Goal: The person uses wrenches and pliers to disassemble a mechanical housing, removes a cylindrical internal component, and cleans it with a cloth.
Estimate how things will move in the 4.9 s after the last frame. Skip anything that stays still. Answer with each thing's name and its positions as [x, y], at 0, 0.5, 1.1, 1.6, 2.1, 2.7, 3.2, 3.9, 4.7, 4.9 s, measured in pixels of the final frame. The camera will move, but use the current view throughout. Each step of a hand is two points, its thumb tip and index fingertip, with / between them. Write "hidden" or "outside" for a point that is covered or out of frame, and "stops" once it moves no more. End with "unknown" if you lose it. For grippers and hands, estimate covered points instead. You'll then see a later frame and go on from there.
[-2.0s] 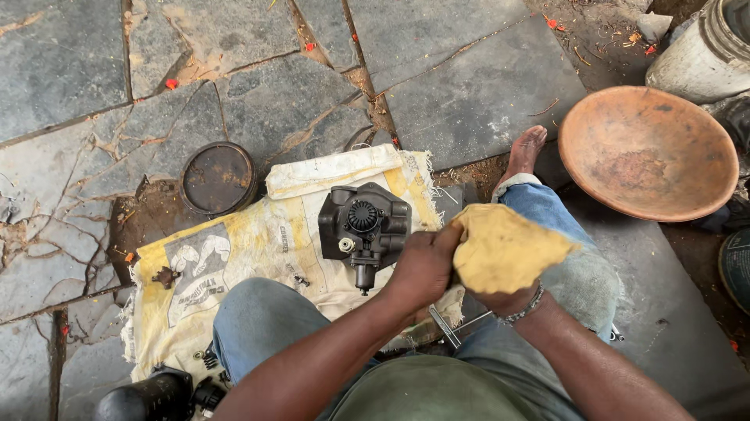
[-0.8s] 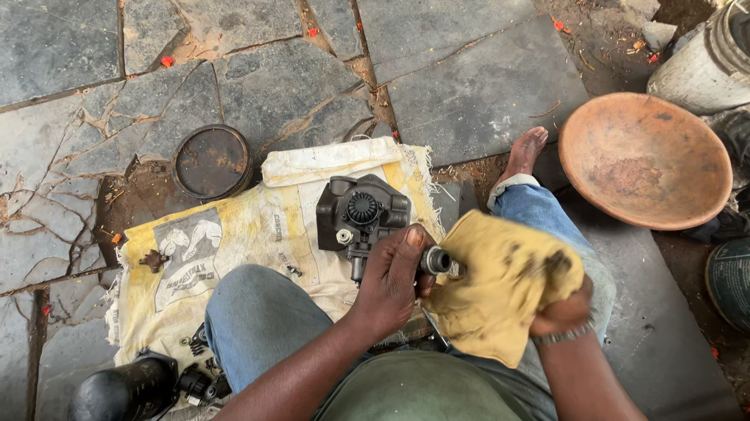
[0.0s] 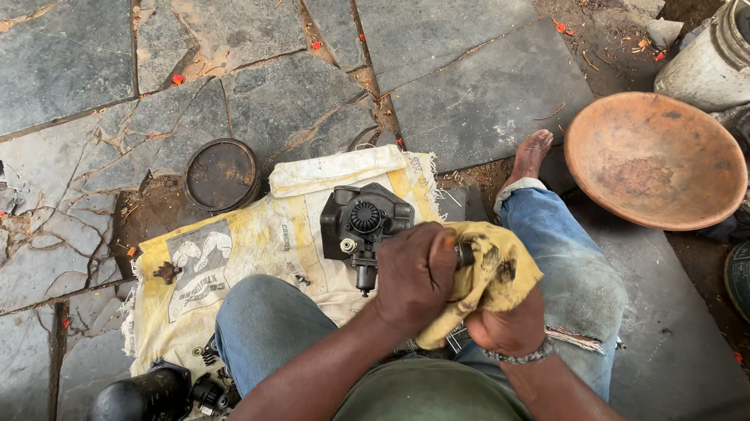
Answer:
stained yellow cloth: [492, 272] [504, 265] [494, 264] [498, 264] [507, 266] [502, 278] [504, 290] [518, 307] [486, 284] [496, 289]
small cylindrical metal component: [463, 254] [466, 244] [455, 272] [466, 268] [460, 250] [460, 261] [464, 265] [449, 263] [429, 230] [450, 257]
left hand: [455, 234]/[446, 249] [464, 246]/[457, 245] [467, 285]/[439, 269] [476, 282]/[453, 267] [441, 247]/[447, 265] [446, 251]/[451, 276] [455, 284]/[454, 257] [448, 276]/[445, 258] [425, 241]/[421, 235] [439, 258]/[448, 259]
right hand: [499, 267]/[476, 243] [478, 274]/[478, 246] [458, 272]/[463, 253] [465, 268]/[472, 247] [532, 253]/[504, 228] [492, 286]/[487, 257] [533, 282]/[493, 253] [565, 301]/[522, 270] [553, 294]/[551, 284] [537, 290]/[540, 273]

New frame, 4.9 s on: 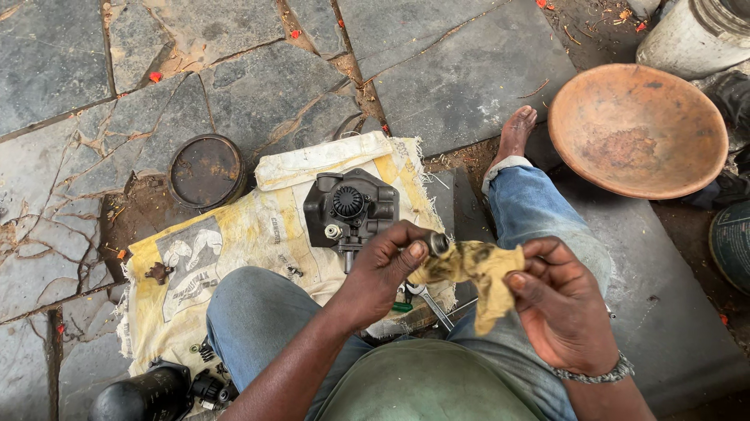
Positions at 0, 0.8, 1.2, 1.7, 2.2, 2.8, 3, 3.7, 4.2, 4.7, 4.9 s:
stained yellow cloth: [483, 274] [457, 242] [463, 254] [454, 292] [452, 312] [449, 318] [451, 308] [461, 309] [477, 326] [470, 321] [468, 323]
small cylindrical metal component: [436, 244] [452, 255] [449, 257] [445, 258] [451, 272] [452, 276] [451, 277] [462, 285] [478, 292] [464, 287] [466, 284]
left hand: [424, 246]/[434, 247] [435, 251]/[452, 261] [430, 251]/[447, 265] [432, 252]/[442, 270] [449, 282]/[444, 266] [453, 290]/[444, 268] [447, 283]/[442, 282] [456, 283]/[453, 289] [471, 310]/[486, 281] [461, 303]/[472, 280] [470, 298]/[478, 264]
right hand: [524, 272]/[527, 255] [472, 285]/[479, 249] [488, 260]/[492, 251] [463, 280]/[465, 264] [475, 286]/[474, 273] [479, 283]/[473, 275] [473, 292]/[473, 275] [478, 291]/[475, 277] [489, 289]/[488, 279] [480, 291]/[481, 282] [485, 288]/[487, 278]

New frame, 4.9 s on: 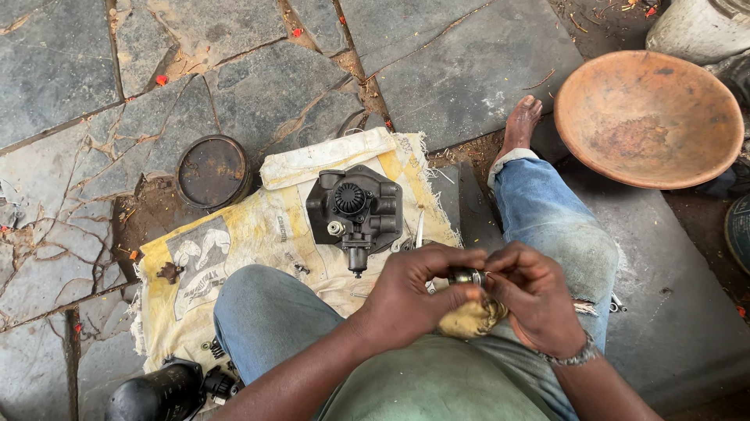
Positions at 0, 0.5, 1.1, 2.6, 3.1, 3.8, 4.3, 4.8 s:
stained yellow cloth: [471, 316] [472, 313] [489, 327] [480, 292] [475, 294] [475, 328] [500, 282] [480, 282]
small cylindrical metal component: [468, 277] [468, 275] [482, 301] [450, 278] [453, 293] [458, 295] hidden hidden
left hand: [470, 290]/[478, 256] [462, 292]/[468, 262] [491, 327]/[493, 255] [460, 296]/[462, 271] [450, 282]/[451, 280] [465, 310]/[465, 280] [441, 273]/[435, 286] [434, 265]/[437, 271]
right hand: [487, 281]/[489, 271] [486, 274]/[487, 268] [494, 293]/[485, 289] [474, 286]/[474, 272] [469, 298]/[467, 288] [470, 289]/[467, 289] [552, 241]/[537, 244] [542, 267]/[545, 266]

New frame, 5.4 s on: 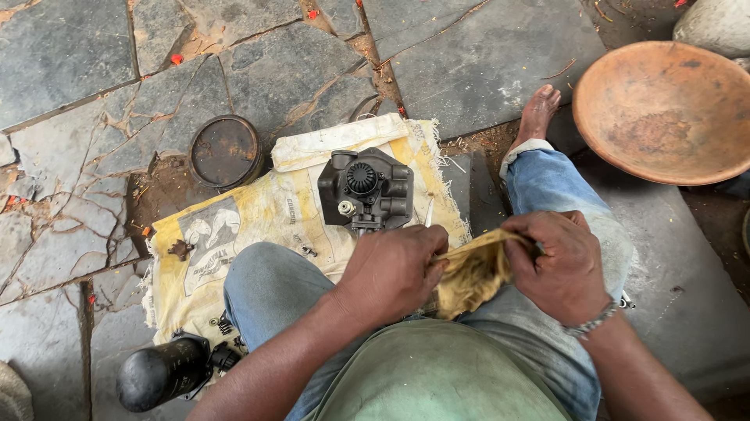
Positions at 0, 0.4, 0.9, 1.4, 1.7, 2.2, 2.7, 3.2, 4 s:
stained yellow cloth: [472, 271] [472, 221] [464, 263] [463, 247] [471, 254] [496, 251] [455, 257] [466, 261] [475, 254]
left hand: [446, 270]/[437, 261] [462, 275]/[456, 261] [482, 289]/[444, 260] [454, 245]/[455, 238] [454, 250]/[455, 251] [434, 251]/[441, 254] [437, 231]/[438, 258] [443, 232]/[445, 230] [462, 257]/[453, 228]
right hand: [505, 244]/[504, 237] [527, 226]/[504, 212] [480, 242]/[482, 237] [484, 232]/[486, 231] [493, 223]/[488, 230] [534, 210]/[522, 220] [508, 234]/[506, 218] [485, 256]/[480, 254] [505, 230]/[486, 230]

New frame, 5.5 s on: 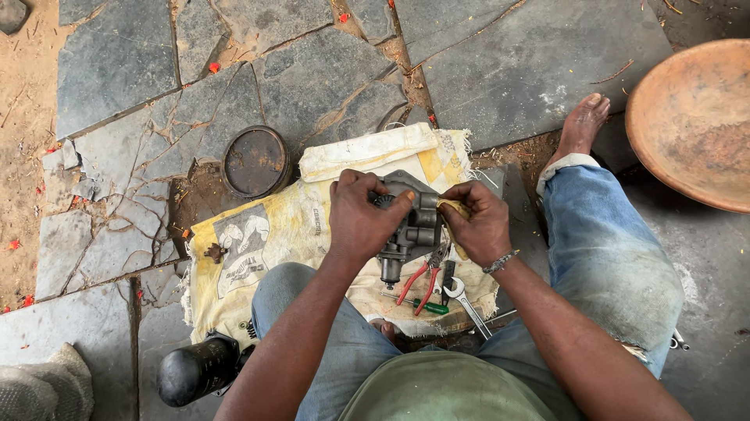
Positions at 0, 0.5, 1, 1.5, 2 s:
stained yellow cloth: [455, 214] [463, 271] [444, 222] [456, 281] [429, 217]
left hand: [410, 199]/[382, 199] [431, 223]/[406, 211] [408, 218]/[385, 207] [401, 219]/[378, 212] [397, 218]/[374, 211]
right hand: [439, 206]/[445, 198] [449, 218]/[447, 219] [435, 217]/[439, 205] [424, 219]/[425, 228] [430, 221]/[431, 208]

